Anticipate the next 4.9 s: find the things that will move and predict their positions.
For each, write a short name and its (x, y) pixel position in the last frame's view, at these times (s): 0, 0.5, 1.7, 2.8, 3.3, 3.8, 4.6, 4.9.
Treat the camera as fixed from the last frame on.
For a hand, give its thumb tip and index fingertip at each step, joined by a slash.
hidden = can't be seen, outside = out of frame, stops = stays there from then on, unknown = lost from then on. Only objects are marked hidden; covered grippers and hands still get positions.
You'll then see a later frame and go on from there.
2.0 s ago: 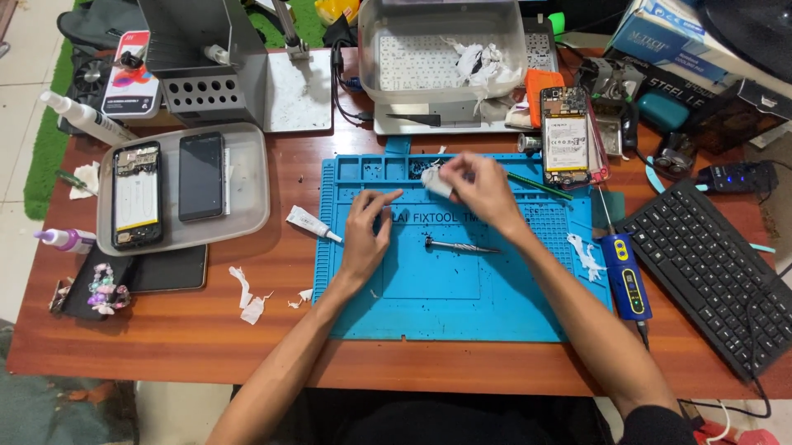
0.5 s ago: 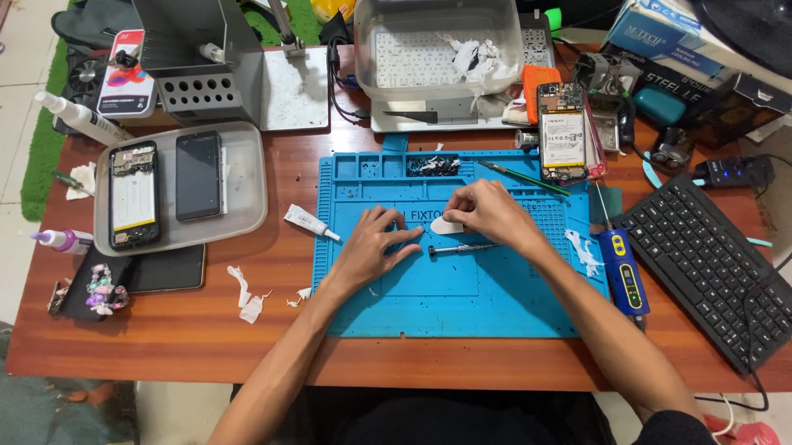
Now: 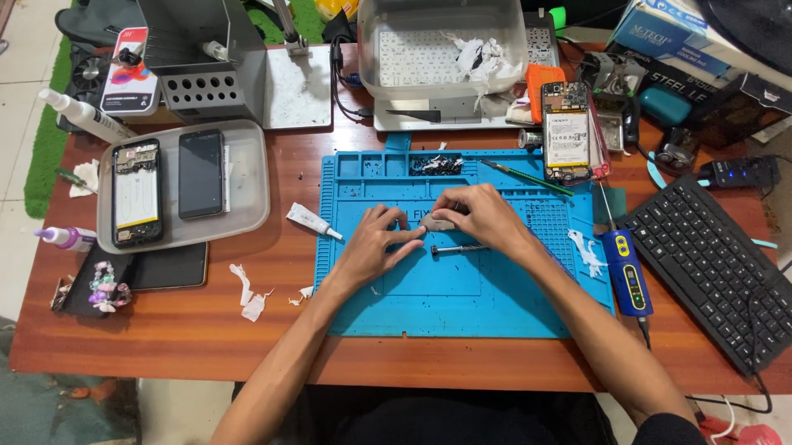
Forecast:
thin metal pry blade: (437, 222) (425, 214) (430, 223) (443, 170) (435, 184) (426, 199) (445, 245) (452, 260)
silver precision screwdriver: (463, 248) (463, 248) (463, 248) (463, 248) (463, 248) (463, 248) (463, 248) (482, 253)
purple toothbrush: hidden (535, 239) (535, 239) (535, 239) (535, 239) (535, 239) (527, 235) (523, 221)
left hand: (419, 243)/(423, 234) (403, 215)/(406, 221) (404, 242)/(422, 240) (399, 221)/(416, 206) (418, 236)/(420, 234) (423, 226)/(414, 190) (423, 234)/(423, 207) (446, 253)/(447, 252)
right hand: (436, 215)/(435, 216) (425, 206)/(421, 205) (429, 218)/(428, 217) (448, 162)/(447, 159) (463, 152)/(464, 146) (429, 211)/(433, 192) (526, 244)/(526, 232) (513, 227)/(513, 214)

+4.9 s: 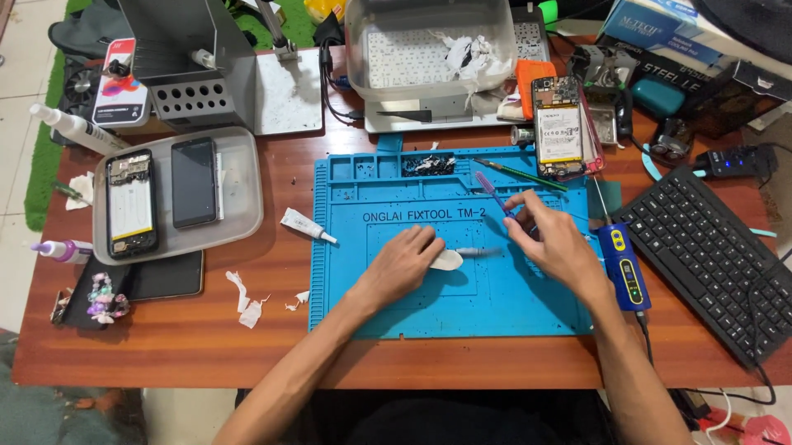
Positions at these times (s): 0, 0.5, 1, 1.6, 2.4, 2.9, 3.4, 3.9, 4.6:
thin metal pry blade: (445, 260) (317, 195) (335, 197) (344, 199) (365, 207) (366, 206) (365, 205) (343, 196) (341, 195)
silver precision screwdriver: (475, 252) (347, 169) (368, 175) (380, 182) (400, 195) (398, 194) (398, 192) (374, 179) (372, 179)
purple toothbrush: (514, 219) (421, 264) (483, 251) (467, 297) (531, 266) (518, 265) (528, 314) (405, 285) (429, 250)
left hand: (439, 253)/(440, 252) (308, 203)/(319, 202) (320, 206)/(334, 209) (332, 210)/(342, 213) (354, 214)/(364, 223) (354, 212)/(365, 223) (356, 213)/(362, 206) (335, 206)/(343, 211) (332, 210)/(341, 215)
right hand: (505, 225)/(505, 211) (428, 282)/(411, 261) (489, 269)/(475, 248) (476, 320)/(452, 300) (545, 279)/(523, 272) (530, 288)/(503, 266) (545, 340)/(523, 313) (416, 301)/(385, 277) (440, 272)/(415, 241)

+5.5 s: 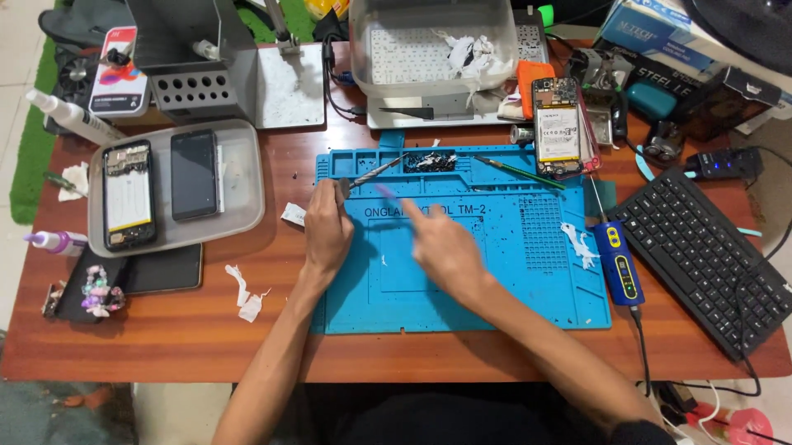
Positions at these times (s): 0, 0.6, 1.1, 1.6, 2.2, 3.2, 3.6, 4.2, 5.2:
purple toothbrush: (420, 215) (439, 207) (455, 188) (470, 192) (469, 185) (460, 183) (465, 193) (510, 192) (519, 194)
right hand: (427, 234)/(397, 200) (450, 218)/(418, 195) (460, 192)/(428, 177) (472, 191)/(444, 186) (471, 187)/(446, 178) (460, 179)/(429, 168) (466, 189)/(443, 187) (516, 197)/(489, 175) (525, 189)/(502, 185)

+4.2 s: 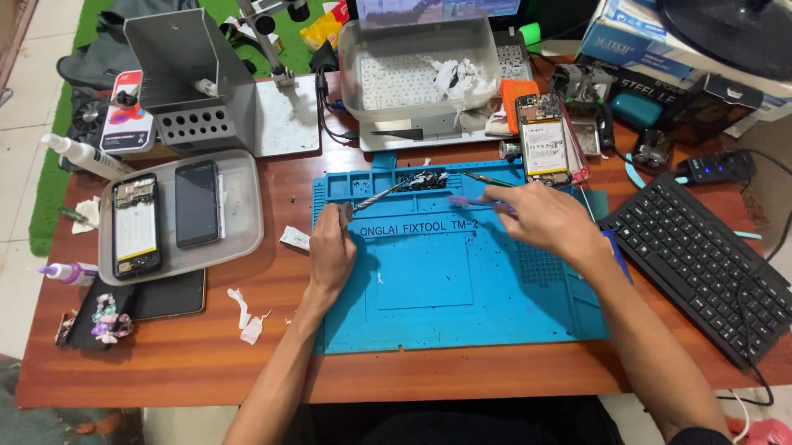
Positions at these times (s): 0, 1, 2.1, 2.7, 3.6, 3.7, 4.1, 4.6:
thin metal pry blade: (346, 213) (348, 215) (406, 193) (408, 194) (411, 198) (410, 198) (407, 194) (386, 189)
silver precision screwdriver: (376, 198) (378, 200) (427, 199) (431, 197) (435, 203) (434, 202) (430, 198) (409, 194)
purple toothbrush: (499, 206) (507, 209) (523, 191) (522, 193) (518, 201) (508, 207) stops
left hand: (337, 225)/(346, 230) (338, 227)/(348, 233) (387, 192)/(394, 200) (387, 192)/(397, 200) (386, 195)/(399, 203) (386, 196)/(399, 203) (383, 194)/(396, 200) (362, 191)/(376, 196)
right hand: (504, 211)/(478, 191) (511, 203)/(490, 200) (526, 206)/(510, 190) (527, 206)/(507, 192) (528, 203)/(501, 194) (513, 206)/(489, 200) (512, 207)/(488, 201) (514, 220)/(483, 206)

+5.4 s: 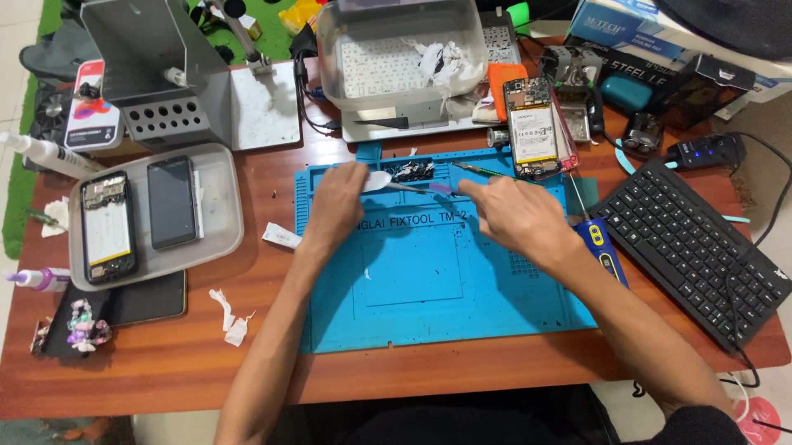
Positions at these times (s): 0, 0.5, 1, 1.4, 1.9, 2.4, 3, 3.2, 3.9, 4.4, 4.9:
thin metal pry blade: (376, 180) (395, 189) (354, 178) (366, 184) (376, 190) (389, 207) (404, 201) (399, 199) (395, 197) (394, 198) (388, 193)
silver precision screwdriver: (402, 188) (420, 194) (380, 179) (391, 188) (402, 195) (413, 220) (430, 208) (426, 205) (421, 203) (421, 203) (414, 197)
purple toothbrush: (480, 198) (486, 183) (444, 242) (452, 250) (494, 254) (491, 251) (492, 268) (488, 252) (493, 252) (496, 256) (434, 289)
left hand: (351, 183)/(365, 188) (368, 191)/(385, 190) (329, 184)/(345, 181) (343, 188)/(356, 189) (352, 193)/(367, 194) (366, 209)/(379, 214) (383, 200)/(393, 207) (376, 200)/(389, 204) (373, 198)/(385, 202) (376, 198)/(385, 202) (378, 192)/(379, 196)
right hand: (488, 201)/(461, 190) (495, 194)/(473, 175) (447, 262)/(424, 227) (462, 273)/(434, 239) (507, 270)/(488, 245) (503, 265)/(483, 247) (503, 284)/(479, 266) (498, 269)/(477, 245) (504, 265)/(479, 245) (509, 275)/(485, 250) (439, 305)/(419, 276)

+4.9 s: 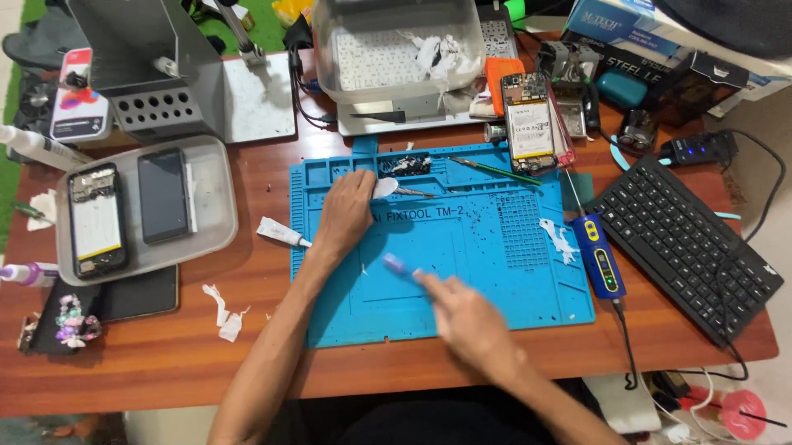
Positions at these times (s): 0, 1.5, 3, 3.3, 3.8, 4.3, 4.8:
thin metal pry blade: (384, 188) (375, 186) (378, 185) (398, 203) stops
silver precision screwdriver: (410, 192) (403, 189) (404, 190) (423, 212) (428, 204) (424, 202) (429, 208)
purple toothbrush: (429, 284) (457, 284) (509, 242) (502, 241) (488, 258) (490, 247) (523, 257)
left hand: (374, 186)/(374, 190) (362, 187)/(367, 192) (357, 187)/(368, 192) (379, 198)/(384, 209) (381, 193)/(390, 203) (375, 194)/(385, 201) (382, 197)/(390, 204)
right hand: (434, 300)/(415, 271) (464, 306)/(441, 272) (522, 265)/(499, 236) (512, 259)/(491, 238) (498, 275)/(475, 252) (495, 264)/(474, 243) (530, 272)/(512, 265)

